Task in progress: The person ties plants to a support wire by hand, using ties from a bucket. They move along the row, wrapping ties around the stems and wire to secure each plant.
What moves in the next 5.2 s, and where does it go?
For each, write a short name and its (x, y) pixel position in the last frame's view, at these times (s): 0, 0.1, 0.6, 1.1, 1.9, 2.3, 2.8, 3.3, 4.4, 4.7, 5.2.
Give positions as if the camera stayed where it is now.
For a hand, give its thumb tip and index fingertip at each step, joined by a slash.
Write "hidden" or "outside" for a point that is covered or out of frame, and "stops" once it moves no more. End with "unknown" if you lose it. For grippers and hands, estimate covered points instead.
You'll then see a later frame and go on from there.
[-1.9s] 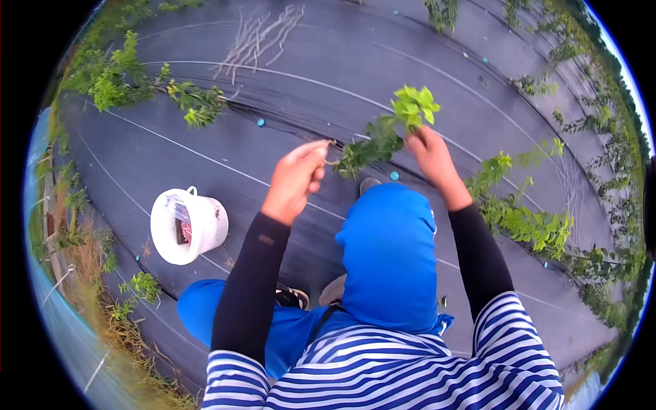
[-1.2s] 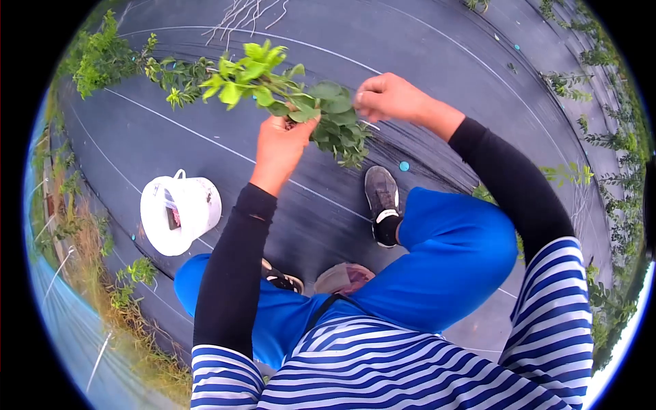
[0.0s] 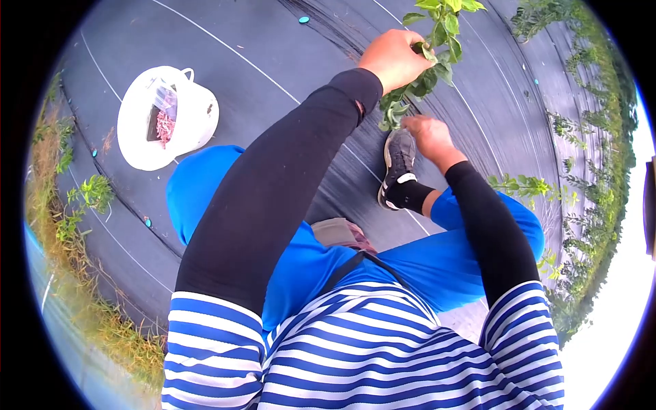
wavy white support wire: hidden hidden hidden hidden (389, 126) (379, 118) (364, 87) (360, 86) (418, 99) (446, 125) (500, 189)
leafy sapling with light green tip: (425, 56) (427, 59) (440, 69) (470, 106) stops
left hand: (431, 62)/(426, 54) (433, 63)/(425, 55) (439, 79)/(434, 69) (438, 84)/(436, 73) (381, 126)/(379, 132) (394, 147)/(394, 154) (393, 151)/(394, 141) (396, 159)/(397, 153) (377, 154)/(376, 157) (383, 147)/(380, 150) (363, 36)/(356, 40)
right hand: (415, 132)/(406, 125) (411, 141)/(401, 133) (378, 133)/(377, 130) (389, 129)/(385, 126) (402, 133)/(398, 130) (382, 132)/(381, 128) (371, 127)/(377, 127) (343, 124)/(347, 126) (485, 155)/(484, 149) (467, 208)/(467, 210) (501, 240)/(497, 239)

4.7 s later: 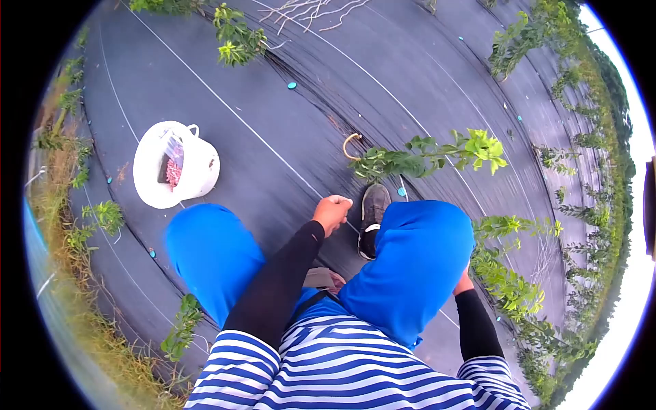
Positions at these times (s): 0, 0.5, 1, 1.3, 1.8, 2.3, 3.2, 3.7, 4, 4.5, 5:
wavy white support wire: (419, 177) (471, 233) (471, 210) (470, 197) (468, 174) (352, 89) outside hidden hidden hidden hidden
left hand: (351, 202)/(350, 205) (303, 115)/(302, 117) (120, 183)/(133, 175) (137, 179)/(144, 175) (122, 169)/(133, 158) (157, 11)/outside (140, 145)/(153, 118) (220, 237)/(203, 206) (240, 233)/(223, 194) (233, 259)/(212, 218) (186, 265)/(169, 231)
right hand: (443, 254)/(444, 256) (474, 281)/(471, 281) (435, 260)/(430, 261) (452, 253)/(450, 260) (456, 238)/(452, 236) (470, 261)/(461, 257) (370, 120)/(367, 116) (274, 312)/(277, 302) (288, 326)/(292, 311) (291, 346)/(300, 330) (250, 406)/(242, 395)

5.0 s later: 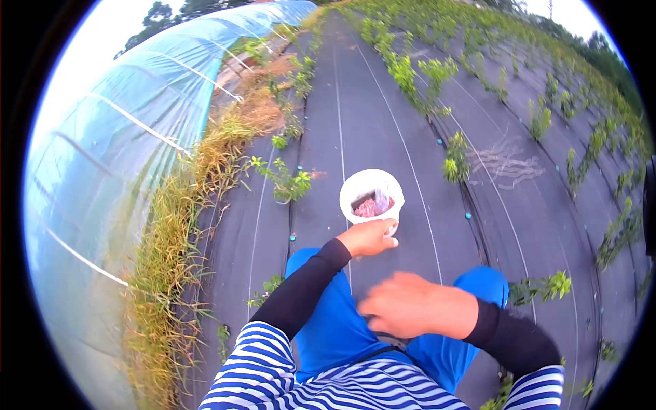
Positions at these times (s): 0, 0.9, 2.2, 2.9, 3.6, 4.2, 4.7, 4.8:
left hand: (394, 245)/(396, 224) (290, 361)/(288, 358) (296, 308)/(296, 306) (283, 309)/(283, 311) (279, 296)/(280, 297) (286, 304)/(285, 301) (279, 312)/(284, 312) (281, 322)/(286, 323)
right hand: (376, 325)/(374, 318) (358, 248)/(351, 240) (417, 219)/(417, 218) (331, 243)/(329, 242) (343, 268)/(345, 266) (354, 277)/(356, 275) (285, 273)/(287, 273) (274, 280)/(277, 280)

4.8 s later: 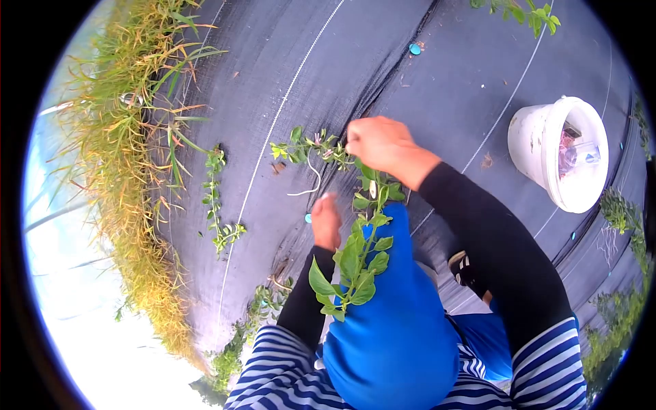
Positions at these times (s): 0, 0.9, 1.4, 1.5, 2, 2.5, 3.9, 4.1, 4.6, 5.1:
wavy white support wire: (316, 179) (316, 179) (316, 179) (316, 179) (316, 179) (309, 172) (332, 176) (317, 181) (297, 124) (356, 117)
small pink plant clip: (321, 139) (319, 142) (418, 126) (441, 143) (446, 174) hidden (412, 174) (429, 173) (450, 181) (453, 175)
left hand: (322, 195)/(329, 195) (316, 140)/(310, 134) (321, 118)/(319, 120) (308, 118)/(312, 121) (298, 169)/(298, 170) (306, 170)/(304, 180) (332, 200)/(340, 207) (305, 209)/(312, 215) (252, 107)/(246, 114) (391, 67)/(376, 62)
right hand: (355, 148)/(359, 143) (334, 147)/(335, 146) (422, 128)/(410, 124) (446, 141)/(430, 132) (447, 173)/(443, 182) (371, 164)/(365, 163) (413, 181)/(415, 182) (430, 181)/(430, 183) (453, 188)/(453, 189) (457, 183)/(456, 185)

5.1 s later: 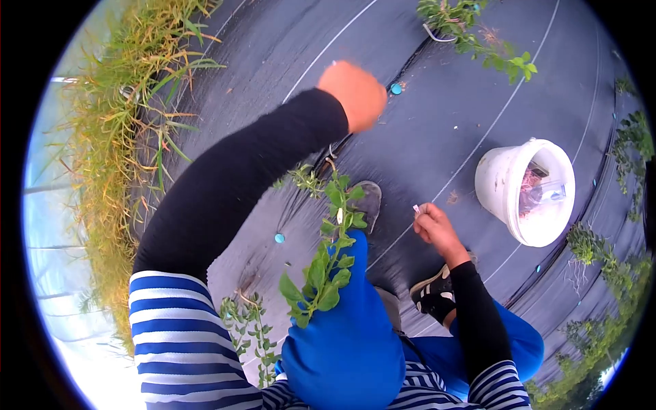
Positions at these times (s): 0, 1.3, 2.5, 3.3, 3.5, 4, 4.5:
wavy white support wire: (331, 150) hidden (502, 298) (625, 301) (596, 316) (534, 319) (438, 251)
small pink plant clip: (416, 209) (527, 399) hidden hidden hidden hidden hidden
left hand: (367, 109)/(355, 102) outside (527, 340)/(526, 347) (600, 223)/(591, 211) (617, 223)/(615, 230) (580, 187)/(584, 201) (524, 366)/(553, 325)
right hand: (419, 216)/(418, 218) (523, 401)/(514, 402) (528, 373)/(539, 367) (552, 356)/(551, 352) (530, 367)/(531, 362) (497, 359)/(491, 352) (454, 287)/(454, 281)

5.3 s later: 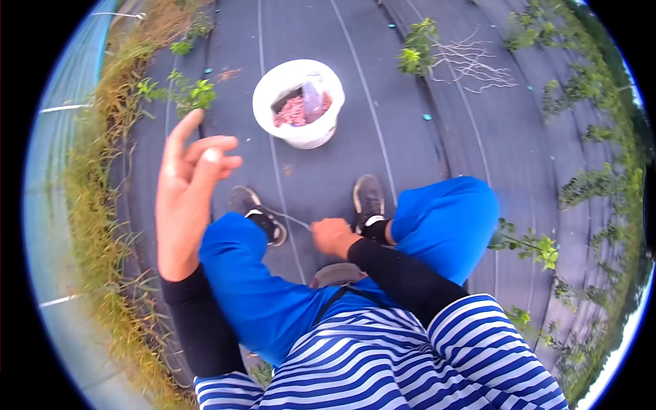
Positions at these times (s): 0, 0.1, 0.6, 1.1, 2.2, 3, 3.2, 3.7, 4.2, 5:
white plastic bucket: (298, 102) (298, 102) (298, 102) (298, 102) (298, 102) (299, 49) (301, 29) (294, 27) (319, 16) (349, 16)
wavy white support wire: (282, 215) (286, 215) (324, 150) (216, 178) hidden (455, 61) stops
left hand: (216, 145)/(205, 116) (212, 145)/(201, 117) (207, 150)/(226, 137) (204, 166)/(224, 157) (259, 132)/(254, 137) (270, 59)/(271, 63) (275, 37)/(276, 39) (274, 34)/(277, 42) (319, 25)/(313, 31) (393, 93)/(399, 98)
right hand: (324, 235)/(324, 234) (327, 235)/(327, 234) (425, 240)/(425, 237) (357, 275)/(347, 278) (436, 194)/(439, 196) (415, 171)/(415, 178) (415, 165)/(415, 172) (414, 149)/(414, 156) (445, 100)/(445, 100) (435, 86)/(432, 86)

